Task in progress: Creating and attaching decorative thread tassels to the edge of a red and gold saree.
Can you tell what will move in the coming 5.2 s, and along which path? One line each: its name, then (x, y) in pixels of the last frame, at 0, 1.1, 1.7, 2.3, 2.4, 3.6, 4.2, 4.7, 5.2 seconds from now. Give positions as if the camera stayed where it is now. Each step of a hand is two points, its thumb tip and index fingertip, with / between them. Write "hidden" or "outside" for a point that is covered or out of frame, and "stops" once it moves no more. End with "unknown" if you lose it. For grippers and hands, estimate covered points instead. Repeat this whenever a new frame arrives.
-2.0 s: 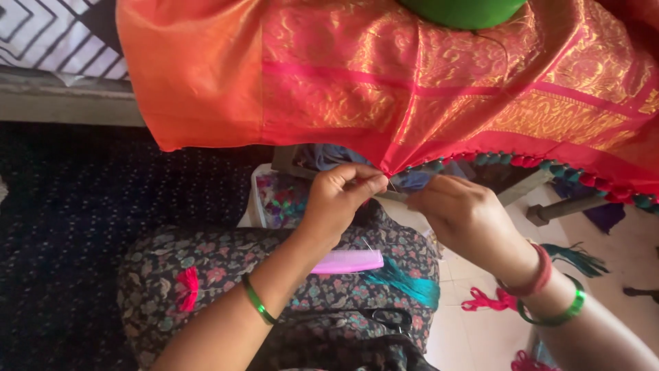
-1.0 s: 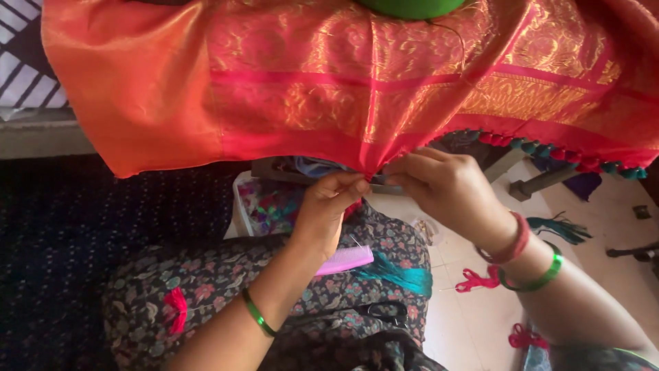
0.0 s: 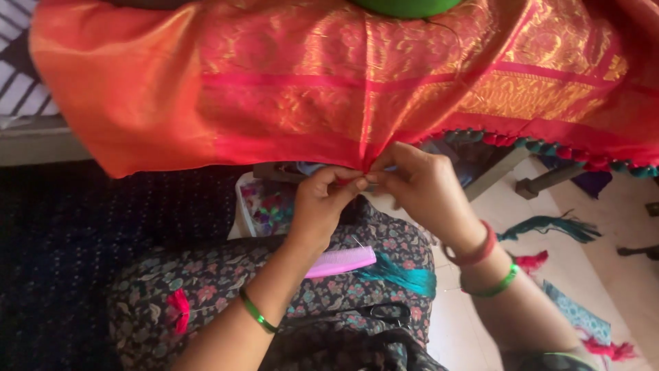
long red thread bundle: (345, 182) (350, 196) (351, 189) hidden hidden hidden (365, 187) stops
red and gold saree: (355, 88) (346, 88) stops
left hand: (364, 184)/(362, 179) (308, 156)/(302, 168) (345, 168)/(342, 163) (368, 186)/(363, 180) (367, 184)/(365, 175) (363, 189)/(361, 187) (370, 204)/(369, 196) (357, 190)/(362, 179) (357, 176)/(350, 180)
right hand: (377, 174)/(377, 168) (377, 173)/(376, 172) (372, 176)/(373, 172) (377, 182)/(377, 174) (380, 187)/(380, 177) (376, 188)/(377, 180) (372, 192)/(372, 188) (384, 191)/(382, 183) (398, 188)/(380, 179)

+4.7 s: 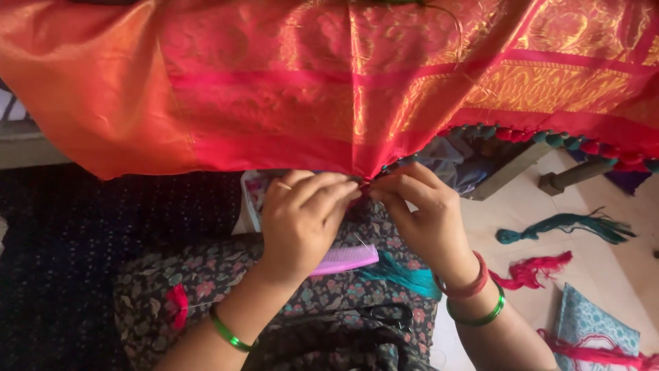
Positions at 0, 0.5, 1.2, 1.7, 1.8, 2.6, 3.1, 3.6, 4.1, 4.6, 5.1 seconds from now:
black-handled scissors: (368, 312) (368, 312) (368, 312) (368, 312) (368, 312) (368, 312) (368, 312) (368, 312) (410, 332) (429, 238) (443, 220)
long red thread bundle: (360, 193) (359, 187) hidden hidden hidden hidden (357, 198) (341, 175) (345, 189) (336, 184) (329, 180)
red and gold saree: (340, 85) (338, 84) (334, 86) (331, 86) (334, 85) (338, 83) (344, 86) (321, 129) (343, 104) (342, 85) (339, 79)
left hand: (350, 193)/(355, 182) (351, 177)/(344, 182) (352, 187)/(352, 184) (349, 183)/(342, 178) (352, 186)/(346, 179) (366, 194)/(359, 187) (342, 173)/(339, 176) (344, 193)/(341, 192) (353, 167)/(347, 171) (343, 162)/(340, 164) (333, 149)/(331, 130)
right hand: (379, 194)/(377, 185) (395, 191)/(375, 181) (367, 180)/(367, 163) (368, 182)/(359, 167) (374, 182)/(368, 173) (381, 193)/(382, 185) (386, 184)/(390, 187) (374, 261)/(368, 257) (447, 360)/(433, 336) (462, 292)/(464, 288) (460, 270)/(476, 261)

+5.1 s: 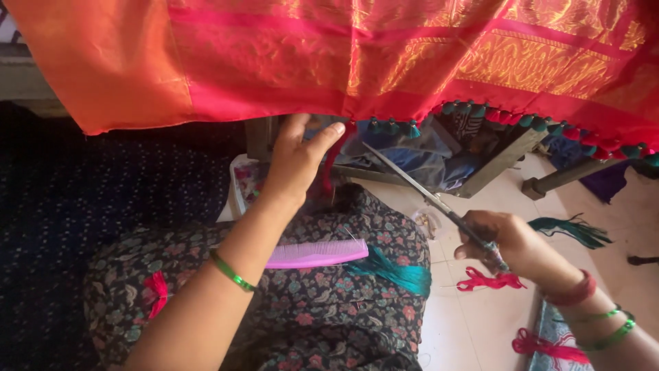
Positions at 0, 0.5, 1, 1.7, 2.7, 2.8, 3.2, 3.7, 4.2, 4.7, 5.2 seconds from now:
black-handled scissors: (441, 207) (445, 173) (428, 157) (409, 207) (358, 306) stops
long red thread bundle: (332, 160) (356, 148) (356, 156) (321, 183) (263, 238) (272, 214) (433, 158) (448, 206) (381, 196) (472, 191) (360, 187)
red and gold saree: (345, 62) (349, 59) (352, 59) (333, 70) (333, 70) (333, 70) (350, 65) (348, 55) (351, 56) (351, 56) (340, 64)
left hand: (338, 128)/(336, 109) (354, 139)/(361, 139) (354, 144)/(362, 148) (326, 168)/(331, 168) (206, 281)/(221, 277) (206, 244)/(213, 232) (366, 141)/(368, 135) (354, 122)/(366, 125) (390, 204)/(390, 176) (329, 228)/(327, 226) (341, 153)/(350, 152)
right hand: (456, 256)/(472, 248) (461, 225)/(481, 193) (444, 214)/(471, 178) (441, 249)/(447, 228) (314, 219)/(306, 216) (334, 195)/(318, 189) (449, 172)/(451, 163) (467, 187)/(468, 178) (398, 203)/(395, 192) (600, 150)/(579, 156) (369, 171)/(366, 170)

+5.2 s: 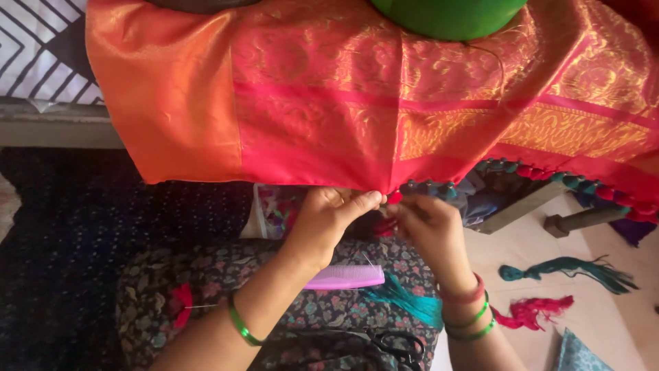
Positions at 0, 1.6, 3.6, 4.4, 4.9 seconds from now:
pink comb: (343, 277) (343, 277) (343, 277) (343, 277) (321, 274)
long red thread bundle: (386, 226) hidden (427, 272) (370, 190) (358, 210)
red and gold saree: (376, 103) (383, 110) (396, 116) (368, 110) (360, 137)
left hand: (373, 195)/(381, 195) (386, 199)/(394, 200) (384, 203)/(393, 185) (354, 187)/(356, 181) (377, 178)/(381, 171)
right hand: (398, 211)/(394, 209) (413, 191)/(418, 180) outside (384, 174)/(370, 172) (336, 281)/(327, 270)

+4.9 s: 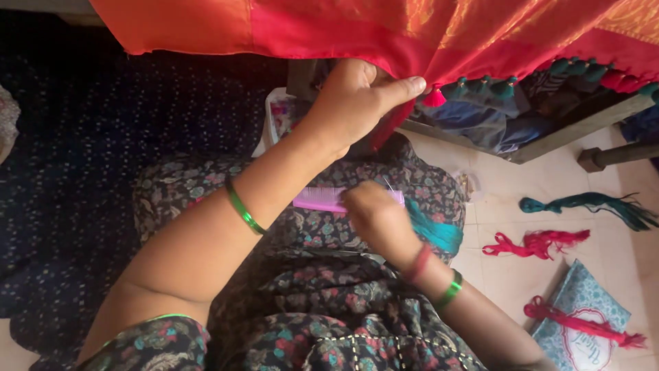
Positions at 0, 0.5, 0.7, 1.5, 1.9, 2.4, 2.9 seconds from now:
pink comb: (340, 200) (378, 194) (529, 116) (481, 131) (499, 134) (395, 214) (347, 243)
long red thread bundle: (391, 124) (369, 129) (383, 149) (396, 112) (392, 121) (376, 144) (404, 119)
red and gold saree: (396, 36) (399, 16) (414, 5) outside outside outside outside
left hand: (421, 82)/(425, 75) (421, 86)/(426, 95) (419, 90)/(418, 102) (414, 80)/(417, 97) (412, 85)/(415, 100) (413, 88)/(415, 99) (407, 120)/(416, 125)
right hand: (355, 208)/(347, 196) (389, 215)/(363, 187) (497, 137)/(477, 115) (466, 132)/(443, 126) (471, 134)/(455, 124) (403, 230)/(380, 208) (434, 104)/(404, 101)

